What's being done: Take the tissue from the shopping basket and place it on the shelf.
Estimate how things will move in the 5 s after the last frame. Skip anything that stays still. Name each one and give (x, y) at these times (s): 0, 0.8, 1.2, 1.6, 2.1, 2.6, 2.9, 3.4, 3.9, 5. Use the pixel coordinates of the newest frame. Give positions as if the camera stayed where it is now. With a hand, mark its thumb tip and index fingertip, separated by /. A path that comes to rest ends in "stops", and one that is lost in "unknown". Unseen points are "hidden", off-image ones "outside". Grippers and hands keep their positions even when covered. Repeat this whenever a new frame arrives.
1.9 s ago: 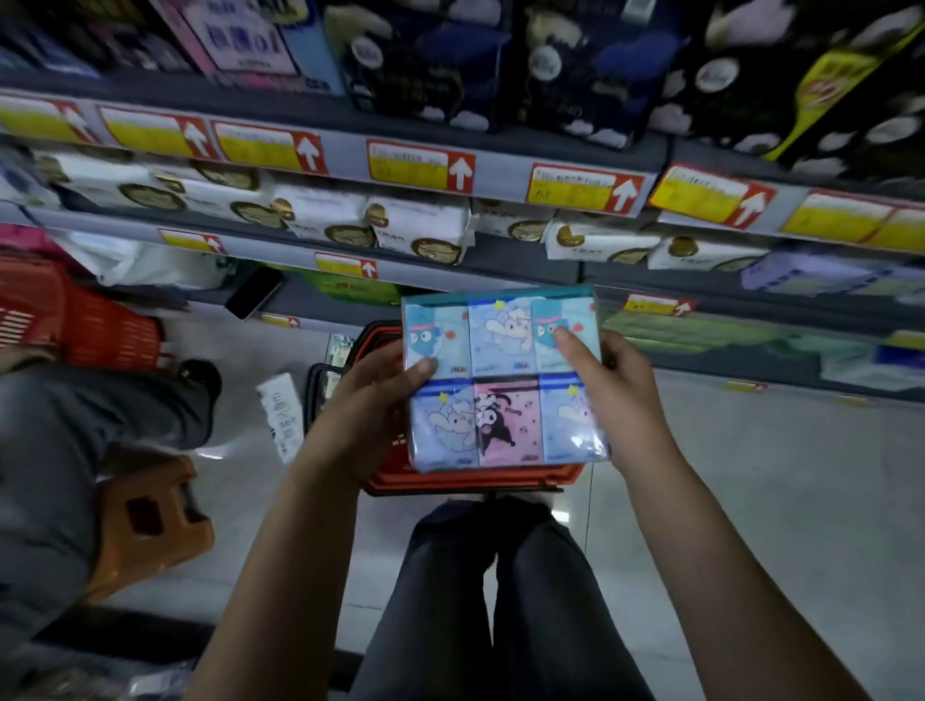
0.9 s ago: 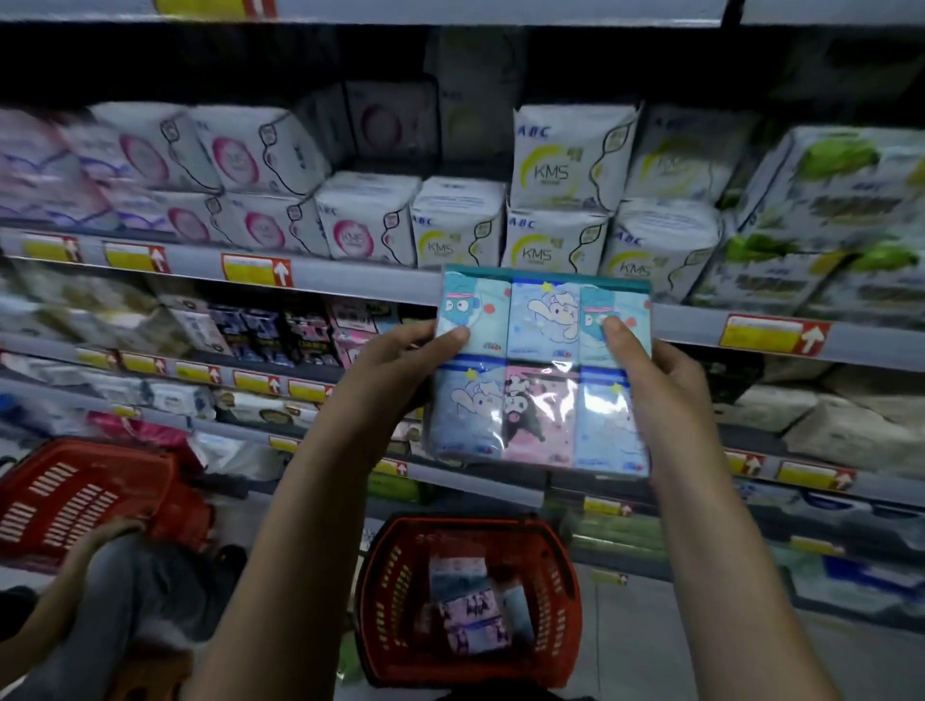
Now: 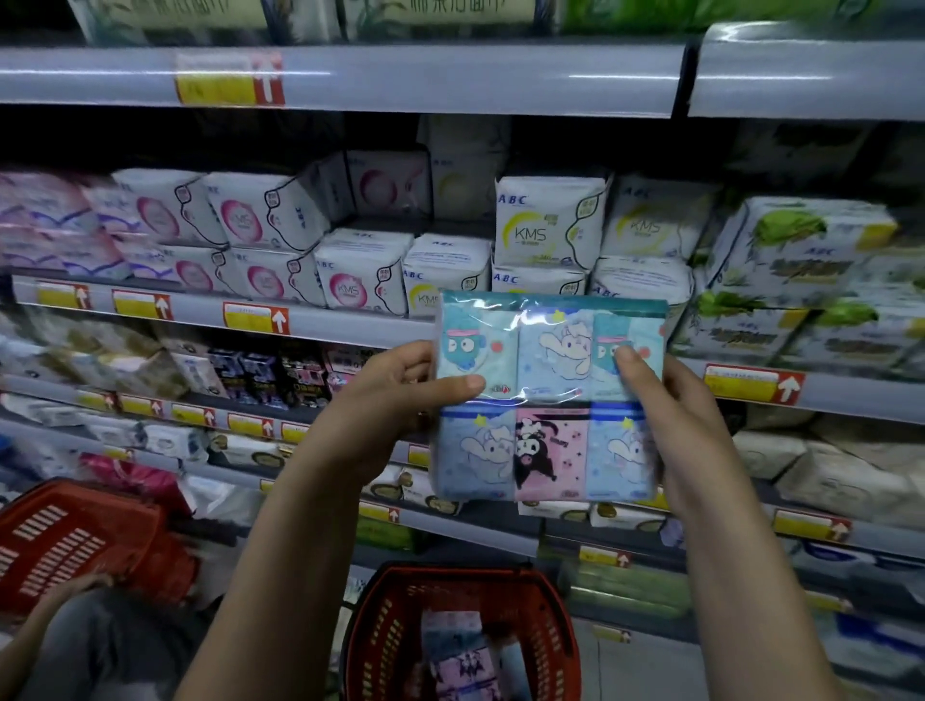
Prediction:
teal Sanrio tissue multipack with mostly blue packets: (549, 397) (575, 406) (616, 390) (637, 394) (648, 403) (616, 392) (673, 380) outside hidden outside
left hand: (475, 394)/(478, 368) (514, 416)/(569, 355) (500, 369)/(477, 264) (536, 366)/(522, 340) (576, 397)/(541, 329) (537, 379)/(523, 315) (584, 364)/(575, 299) outside/(848, 206) unknown
right hand: (617, 347)/(603, 345) (703, 399)/(603, 423) (771, 495)/(669, 442) (813, 522)/(718, 423) (795, 467)/(723, 411) (735, 452)/(699, 402) (802, 453)/(759, 405) outside unknown

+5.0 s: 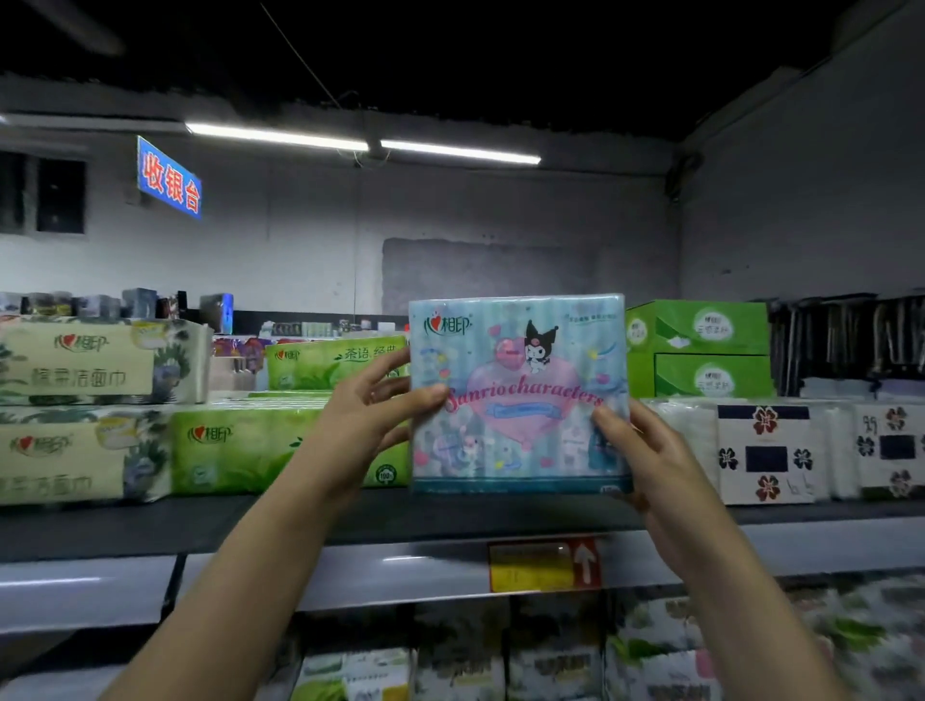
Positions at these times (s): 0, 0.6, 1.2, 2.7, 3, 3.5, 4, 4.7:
teal Sanrio tissue multipack with mostly blue packets: (519, 395) (513, 340) (494, 357) (473, 425) stops
left hand: (456, 404)/(434, 350) (468, 348)/(449, 312) (451, 357)/(440, 326) (438, 430)/(427, 361) (439, 429)/(429, 368) (438, 402)/(391, 324) (424, 432)/(415, 410) (478, 460)/(427, 418)
right hand: (599, 419)/(580, 388) (564, 353)/(558, 344) (534, 371)/(534, 356) (511, 420)/(523, 361) (512, 418)/(514, 368) (524, 403)/(549, 339) (586, 428)/(578, 405) (586, 441)/(583, 407)

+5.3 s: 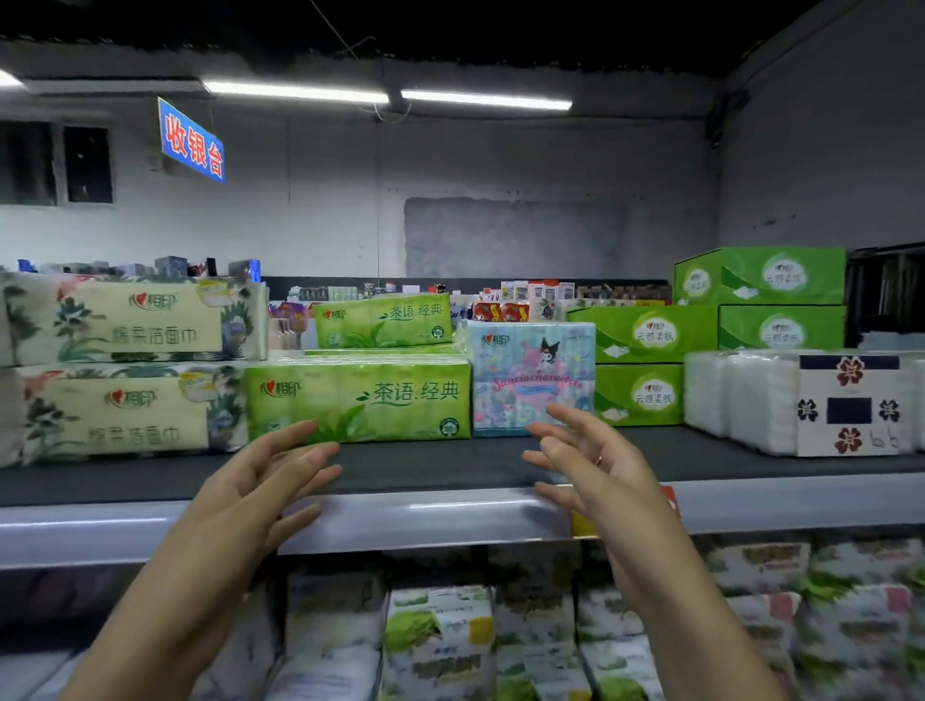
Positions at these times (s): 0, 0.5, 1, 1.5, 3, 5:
left hand: (319, 486)/(331, 416) (97, 535)/(137, 485) (139, 595)/(172, 567) outside outside outside
right hand: (546, 436)/(543, 400) (435, 525)/(447, 480) (467, 567)/(469, 533) outside/(330, 684) outside outside

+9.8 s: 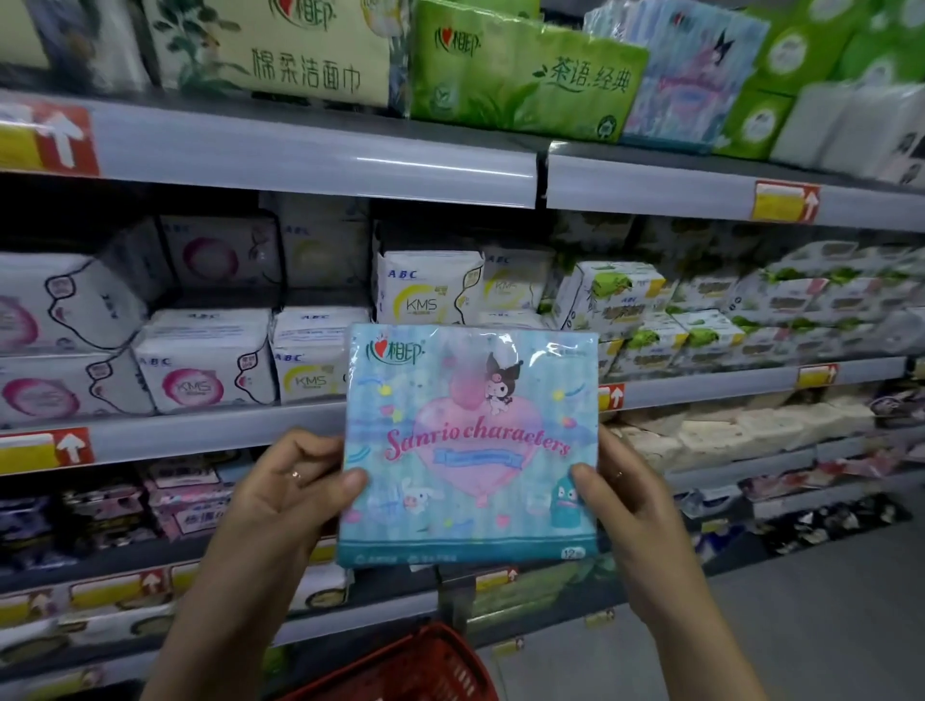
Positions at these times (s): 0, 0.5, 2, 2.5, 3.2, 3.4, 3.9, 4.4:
teal Sanrio tissue multipack with mostly pink packets: (470, 444) (650, 409) outside outside outside (794, 12) (759, 53) (727, 84)
left hand: (368, 513)/(346, 477) (612, 457)/(529, 431) outside/(875, 208) outside/(852, 71) (740, 2)/outside (706, 26)/(702, 7) (683, 74)/(675, 47) (667, 95)/(651, 59)
right hand: (560, 458)/(553, 413) (744, 437)/(669, 385) outside/(921, 187) outside/(890, 83) (834, 18)/outside (800, 46)/(809, 9) (766, 73)/(793, 29) (740, 105)/(761, 67)

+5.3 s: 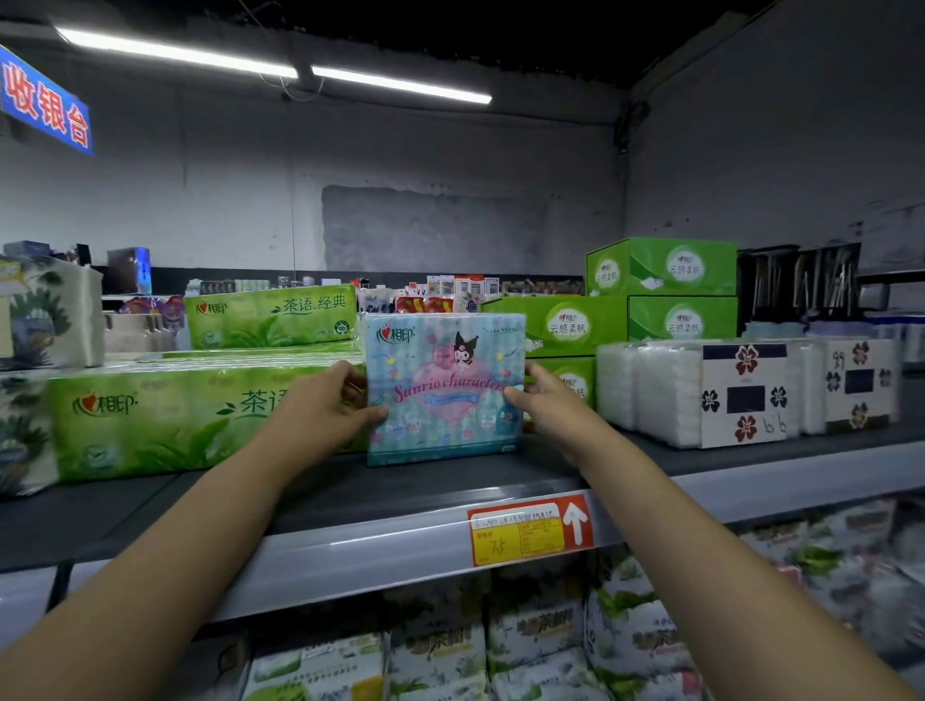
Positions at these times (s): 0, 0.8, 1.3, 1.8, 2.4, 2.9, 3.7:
left hand: (391, 407)/(372, 384) (375, 341)/(347, 328) (367, 385)/(332, 329) (376, 447)/(382, 369) outside unknown
right hand: (504, 389)/(498, 369) (549, 338)/(554, 309) (655, 343)/(659, 304) (649, 454)/(663, 385) (522, 602)/(525, 501) outside/(397, 666) outside

